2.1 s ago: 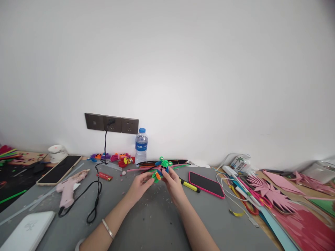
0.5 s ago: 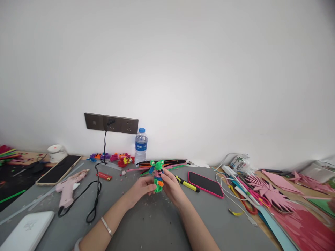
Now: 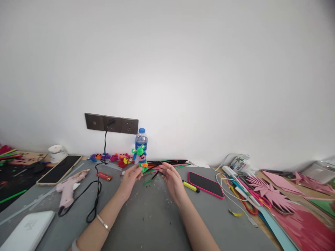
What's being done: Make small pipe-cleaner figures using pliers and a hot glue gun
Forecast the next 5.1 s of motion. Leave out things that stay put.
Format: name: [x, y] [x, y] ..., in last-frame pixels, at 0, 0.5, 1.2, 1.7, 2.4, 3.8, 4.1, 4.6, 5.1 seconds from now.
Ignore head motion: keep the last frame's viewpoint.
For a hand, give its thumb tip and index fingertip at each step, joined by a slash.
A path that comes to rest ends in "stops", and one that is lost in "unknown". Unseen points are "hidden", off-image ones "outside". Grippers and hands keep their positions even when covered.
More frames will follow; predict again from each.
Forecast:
green pipe-cleaner figure: [141, 158] [124, 151] [128, 152] [130, 153] [130, 153] hidden [127, 156] [129, 158] [129, 159]
left hand: [143, 167]/[145, 169] [126, 158]/[126, 162] [127, 159]/[126, 156] [129, 160]/[128, 157] [129, 160]/[128, 158] unknown
right hand: [167, 168]/[164, 164] [169, 168]/[166, 164] [173, 168]/[177, 178] [177, 167]/[183, 181] [176, 168]/[179, 181] [187, 167]/[189, 181] [179, 168]/[182, 177] [150, 185]/[151, 189] [154, 180]/[154, 185]

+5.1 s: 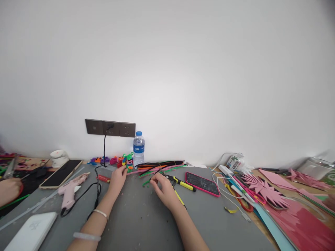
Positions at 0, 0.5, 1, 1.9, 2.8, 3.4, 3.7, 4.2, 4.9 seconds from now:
green pipe-cleaner figure: [128, 162] [128, 162] [128, 162] [128, 159] [128, 159] [125, 150] [150, 162] [160, 198] [160, 198]
left hand: [126, 169]/[128, 168] [127, 169]/[126, 172] [127, 170]/[125, 171] [125, 170]/[127, 170] [129, 168]/[131, 168] [129, 167]/[131, 162] [143, 177]/[144, 176] [151, 200]/[150, 194] [139, 184]/[141, 186]
right hand: [152, 181]/[151, 185] [151, 180]/[151, 186] [152, 180]/[152, 186] [152, 182]/[151, 187] [159, 174]/[158, 180] [161, 173]/[160, 178] [171, 167]/[169, 170] [186, 165]/[184, 166] [182, 166]/[181, 167]

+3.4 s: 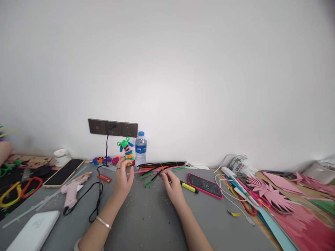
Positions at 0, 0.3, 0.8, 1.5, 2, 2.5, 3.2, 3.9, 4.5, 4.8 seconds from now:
green pipe-cleaner figure: [128, 150] [152, 162] [162, 199] stops
left hand: [131, 167]/[133, 163] [145, 177]/[146, 177] [153, 201]/[152, 195] [141, 184]/[143, 186] [136, 175]/[139, 175] [149, 184]/[155, 183] [150, 186]/[156, 181] [152, 185]/[155, 180] [151, 182]/[156, 178] [146, 177]/[148, 179]
right hand: [164, 173]/[162, 178] [174, 168]/[171, 171] [189, 166]/[186, 167] [184, 167]/[183, 168] [193, 168]/[192, 168] [197, 169]/[197, 169] [210, 174]/[210, 175] [204, 172]/[204, 173] stops

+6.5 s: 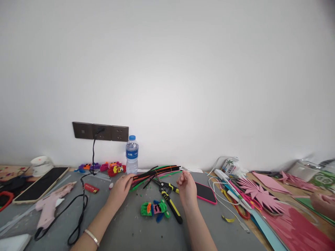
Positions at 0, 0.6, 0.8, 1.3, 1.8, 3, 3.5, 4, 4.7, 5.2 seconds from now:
left hand: [131, 179]/[136, 177] [133, 179]/[136, 178] [137, 185]/[139, 184] [134, 181]/[138, 175] [133, 184]/[135, 186] [144, 187]/[145, 191] [147, 189]/[143, 191] [154, 202]/[149, 207] [156, 205]/[149, 211] [147, 186]/[141, 193]
right hand: [184, 172]/[184, 174] [185, 172]/[184, 174] [185, 172]/[184, 174] [186, 172]/[185, 174] [186, 172]/[185, 174] [156, 179]/[156, 184] [160, 176]/[162, 183] [157, 178]/[159, 181] stops

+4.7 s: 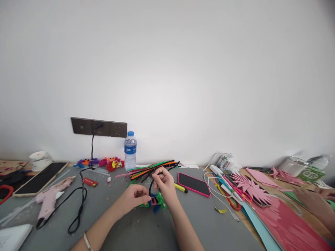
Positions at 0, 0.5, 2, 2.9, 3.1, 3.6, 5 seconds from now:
long black pipe cleaner: [161, 174] [163, 172] [158, 175] [159, 176] [161, 172] [156, 173] [160, 182]
left hand: [153, 197]/[146, 203] [144, 180]/[139, 187] [150, 197]/[147, 204] [148, 201]/[141, 204] [143, 184]/[139, 191] [135, 173]/[134, 178] [145, 188]/[144, 192]
right hand: [153, 173]/[156, 176] [154, 172]/[155, 174] [153, 175]/[155, 181] [152, 176]/[157, 178] [155, 173]/[161, 177] [141, 180]/[144, 181] [153, 179]/[152, 175]

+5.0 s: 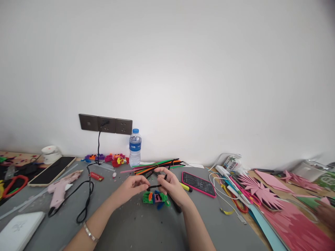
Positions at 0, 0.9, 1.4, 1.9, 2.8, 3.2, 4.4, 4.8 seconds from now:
long black pipe cleaner: [164, 179] [164, 179] [165, 177] [165, 174] [150, 157] [149, 156] [153, 152] [149, 153]
black and yellow pliers: [181, 188] [181, 188] [181, 188] [181, 188] [168, 184] [174, 182] [175, 184] [206, 199]
bundle of colored pipe cleaners: [155, 166] [155, 166] [155, 166] [155, 166] [155, 166] [160, 164] [167, 176] [169, 176]
left hand: [149, 184]/[148, 188] [150, 184]/[142, 189] [140, 170]/[136, 177] [145, 173]/[144, 180] [141, 169]/[139, 176] [140, 168]/[138, 176] [139, 168]/[139, 172] [138, 167]/[137, 171]
right hand: [158, 176]/[156, 172] [158, 175]/[156, 172] [146, 176]/[144, 177] [157, 171]/[154, 172] [165, 187]/[167, 176] [171, 183]/[172, 169] [177, 192]/[168, 180] [208, 206]/[195, 190]

